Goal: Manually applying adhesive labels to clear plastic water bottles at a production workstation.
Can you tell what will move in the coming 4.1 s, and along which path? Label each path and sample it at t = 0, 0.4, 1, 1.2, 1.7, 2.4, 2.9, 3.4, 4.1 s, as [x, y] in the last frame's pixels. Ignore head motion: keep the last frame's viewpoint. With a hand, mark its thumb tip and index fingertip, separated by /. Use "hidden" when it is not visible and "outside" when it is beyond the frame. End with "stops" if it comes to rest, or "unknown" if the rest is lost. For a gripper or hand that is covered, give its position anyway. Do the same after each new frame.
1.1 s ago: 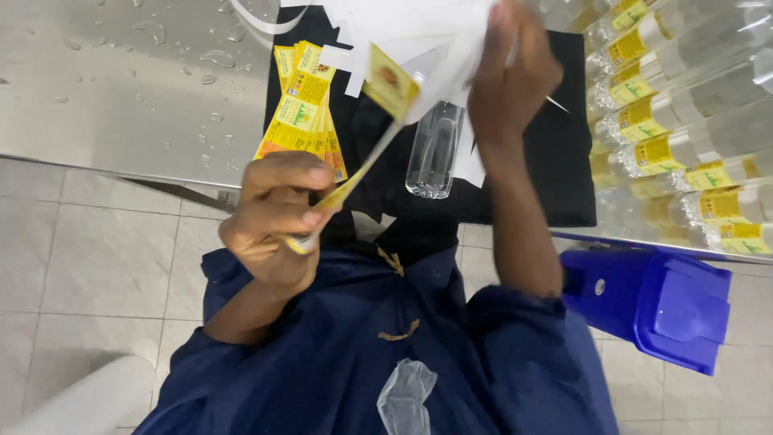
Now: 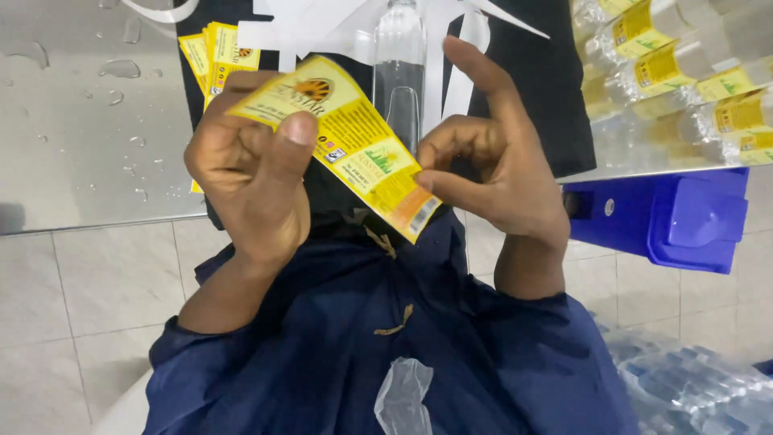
yellow adhesive label: [344, 135] [392, 148] [387, 163] [387, 163] [383, 151] [381, 165] [384, 196] [362, 171] [368, 266]
clear plastic water bottle: [399, 75] [399, 75] [399, 75] [399, 75] [399, 75] [439, 127] [444, 140] [477, 177] [412, 268]
left hand: [314, 121]/[301, 134] [334, 152]/[321, 165] [336, 169]/[321, 177] [336, 169]/[320, 180] [341, 156]/[331, 162] [350, 192]/[333, 165] [330, 159]/[348, 151] [423, 212]/[378, 189] [213, 224]/[332, 234]
right hand: [421, 181]/[464, 42] [452, 130]/[485, 64] [445, 149]/[479, 81] [445, 147]/[479, 81] [408, 75]/[409, 72] [457, 86]/[496, 29] [470, 145]/[499, 50] [494, 194]/[582, 144] [450, 284]/[517, 233]

